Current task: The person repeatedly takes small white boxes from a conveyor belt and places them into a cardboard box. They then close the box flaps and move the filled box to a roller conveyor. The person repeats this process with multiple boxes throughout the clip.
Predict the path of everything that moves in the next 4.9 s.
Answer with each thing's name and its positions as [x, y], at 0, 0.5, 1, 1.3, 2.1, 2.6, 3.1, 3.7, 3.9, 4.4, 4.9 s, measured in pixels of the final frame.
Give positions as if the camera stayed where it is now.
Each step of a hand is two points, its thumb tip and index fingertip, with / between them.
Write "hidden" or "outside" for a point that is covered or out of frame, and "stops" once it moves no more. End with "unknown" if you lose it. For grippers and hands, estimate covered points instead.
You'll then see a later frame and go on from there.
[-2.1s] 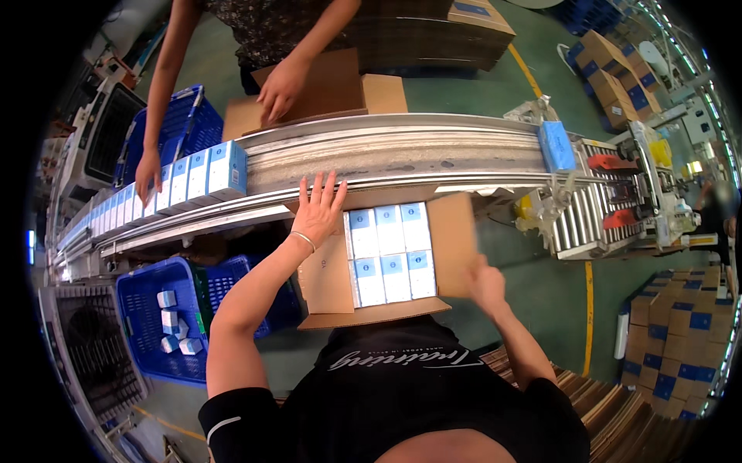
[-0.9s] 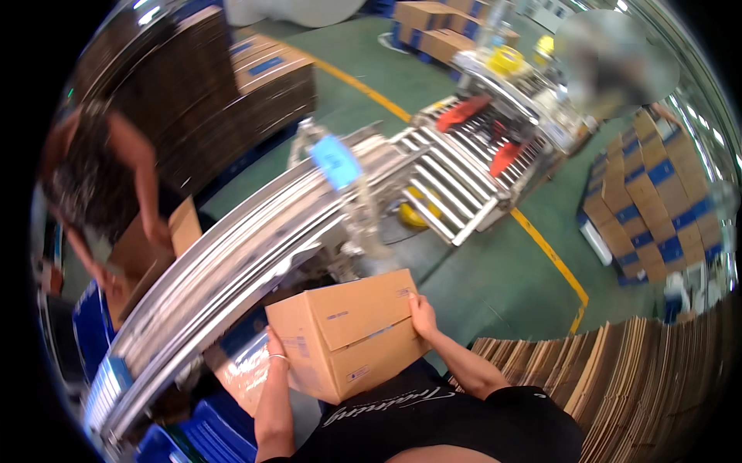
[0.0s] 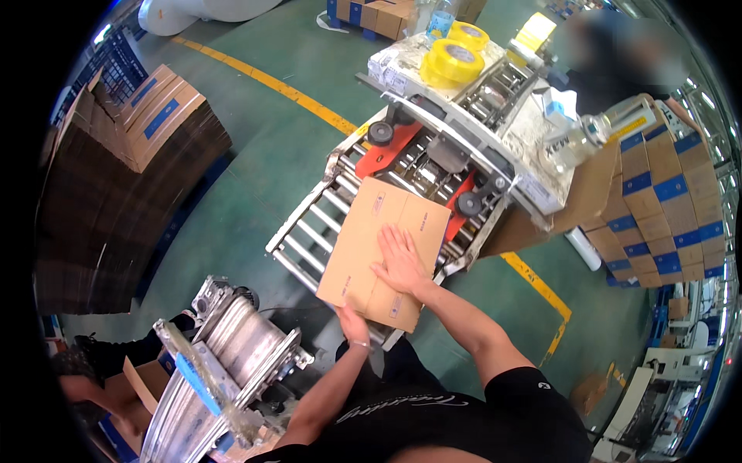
brown cardboard box: [385, 253] [412, 177] hidden hidden hidden hidden hidden hidden hidden hidden hidden
left hand: [342, 298]/[339, 297] [382, 219]/[377, 216] outside unknown
right hand: [376, 266]/[384, 233] [406, 232]/[403, 209] [365, 374]/[367, 367] [345, 370]/[351, 360] [244, 441]/[243, 434] outside outside outside outside outside/[212, 455] outside

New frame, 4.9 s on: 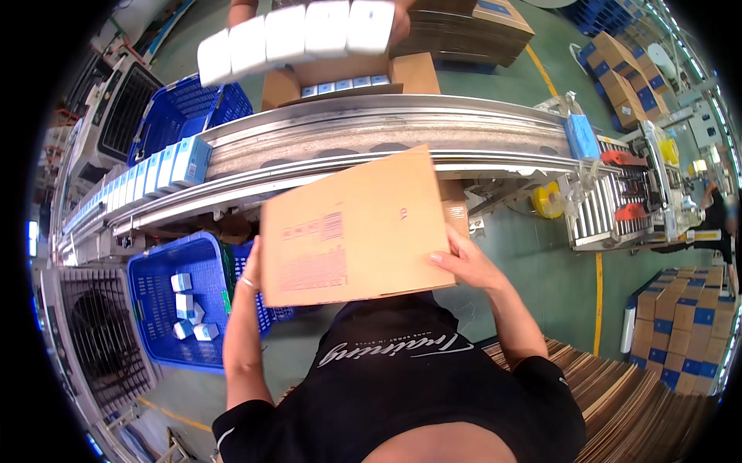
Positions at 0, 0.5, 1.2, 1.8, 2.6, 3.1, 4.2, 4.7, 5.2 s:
brown cardboard box: [357, 231] [431, 235] [410, 228] [411, 225] [410, 217] [410, 217] [412, 225] stops
left hand: [263, 240]/[285, 243] [359, 218]/[349, 207] [316, 231]/[295, 227] [364, 235]/[350, 223] [361, 238]/[353, 234] [363, 237]/[351, 233] [358, 238]/[345, 234] [359, 239]/[346, 235] [362, 241]/[349, 240]
right hand: [421, 253]/[414, 232] [432, 249]/[437, 222] [480, 211]/[490, 197] [468, 212]/[476, 193] [464, 221]/[482, 198] [470, 220]/[480, 196] [469, 224]/[481, 202] [469, 223]/[481, 201] [475, 220]/[476, 199]

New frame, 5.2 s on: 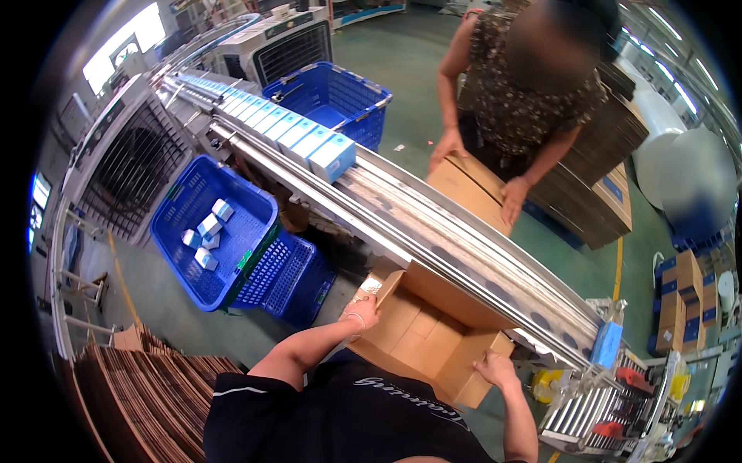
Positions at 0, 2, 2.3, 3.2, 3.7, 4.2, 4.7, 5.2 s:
row of five white and blue boxes: [296, 137] [419, 354] [399, 354] [408, 348] stops
row of five white and blue boxes: hidden [299, 137] [299, 137] [325, 161] [459, 236] [477, 250] [427, 326] [425, 326]
left hand: [379, 310]/[371, 301] [372, 343]/[370, 318] [363, 331]/[360, 329] [308, 141]/[281, 136] [432, 218]/[404, 197] [446, 238]/[421, 209] [401, 319]/[387, 296] [402, 324]/[407, 310]
right hand: [475, 360]/[488, 345] [453, 379]/[489, 358] [432, 369]/[440, 368] [483, 278]/[486, 276] [492, 255]/[508, 257] [508, 274]/[525, 275] [448, 348]/[474, 347] [434, 361]/[445, 345]

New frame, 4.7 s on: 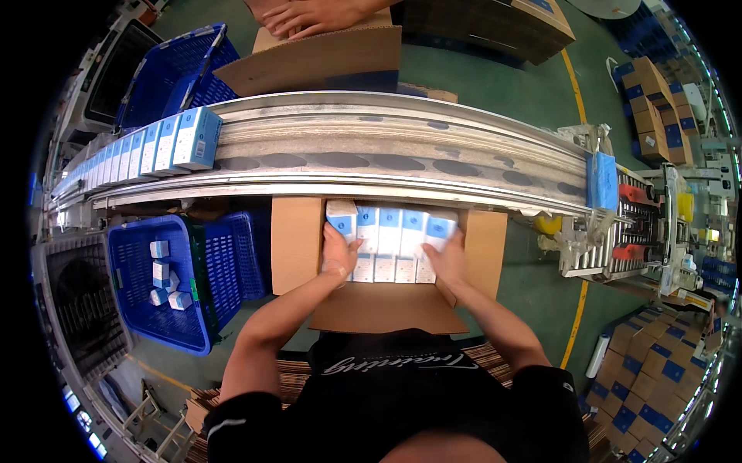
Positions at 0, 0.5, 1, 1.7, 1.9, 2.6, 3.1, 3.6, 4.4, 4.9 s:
row of five white and blue boxes: [158, 146] [158, 146] [192, 142] [406, 214] [389, 273] [393, 264] [387, 270] stops
row of five white and blue boxes: hidden hidden hidden [141, 153] [141, 153] [141, 153] [225, 131] [384, 149] [388, 225] [389, 227]
row of five white and blue boxes: hidden hidden hidden hidden hidden hidden hidden [127, 167] [127, 167] [171, 144]
left hand: [359, 240]/[331, 225] [367, 237]/[364, 219] [171, 139]/[147, 159] [334, 219]/[285, 191] [354, 277]/[332, 261] [229, 166]/[223, 161] [192, 143]/[173, 142] [315, 171]/[269, 141] [365, 252]/[357, 228] [156, 144]/[137, 157]
right hand: [423, 245]/[451, 230] [420, 255]/[423, 231] [400, 159]/[406, 155] [479, 218]/[511, 191] [430, 277]/[464, 249] [436, 273]/[442, 268] [425, 164]/[424, 165] [457, 171]/[491, 145] [418, 247]/[422, 219] [389, 154]/[397, 148]

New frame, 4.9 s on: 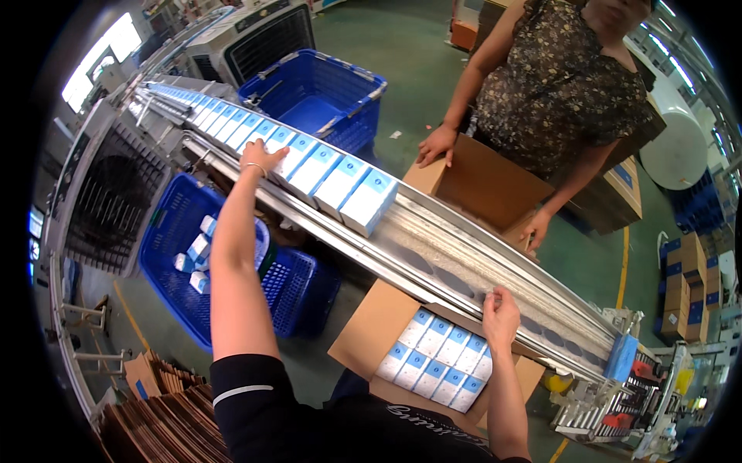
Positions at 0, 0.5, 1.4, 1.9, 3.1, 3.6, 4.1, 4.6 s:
brown cardboard box: [435, 362] [435, 362] [435, 362] [435, 362] [435, 362] [455, 378] [452, 381] [470, 389]
row of five white and blue boxes: [314, 169] [494, 264] [435, 391] [435, 389] [435, 389] [435, 389] [435, 389] hidden
row of five white and blue boxes: hidden [297, 162] [297, 162] [294, 164] [462, 350] [455, 348] hidden hidden
left hand: [288, 151]/[260, 145] [440, 242]/[419, 211] [426, 368]/[427, 343] [274, 147]/[249, 141] [411, 339]/[398, 322] [377, 354]/[366, 323] [414, 371]/[433, 365] [394, 317]/[394, 320]
right hand: [492, 295]/[496, 291] [518, 289]/[535, 279] [472, 385]/[479, 379] [500, 305]/[500, 304] [491, 375]/[513, 366] [501, 410]/[523, 395] [441, 439]/[451, 415] [521, 392]/[512, 393]

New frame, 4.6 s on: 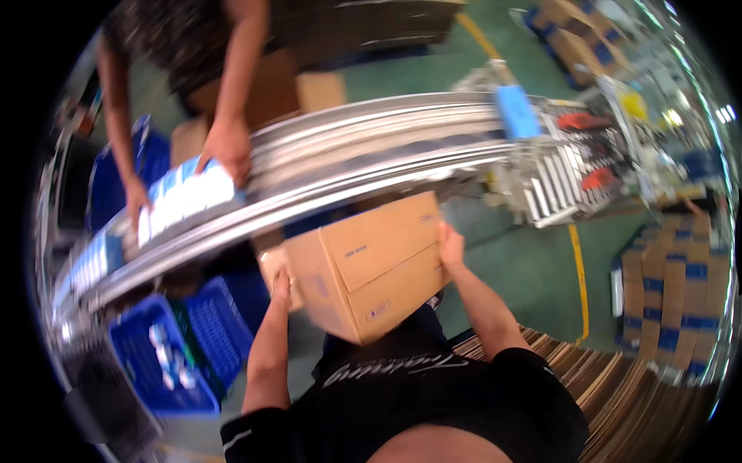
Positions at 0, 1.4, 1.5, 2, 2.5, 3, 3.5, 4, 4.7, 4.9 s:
brown cardboard box: [365, 266] [629, 123] [627, 122] [695, 157] hidden hidden hidden hidden hidden hidden
brown cardboard box: hidden hidden hidden hidden hidden hidden hidden [263, 336] [309, 298] [330, 272]
left hand: [280, 264]/[288, 265] [566, 138]/[553, 136] [564, 138]/[552, 136] [507, 213]/[498, 217] outside unknown
right hand: [442, 224]/[438, 231] [578, 135]/[586, 131] [579, 136]/[587, 131] [695, 171]/[695, 172] [717, 322]/[714, 332] [404, 329]/[400, 335] [322, 363]/[309, 358] [313, 304]/[311, 287] [416, 340]/[399, 330] [400, 237]/[405, 189]

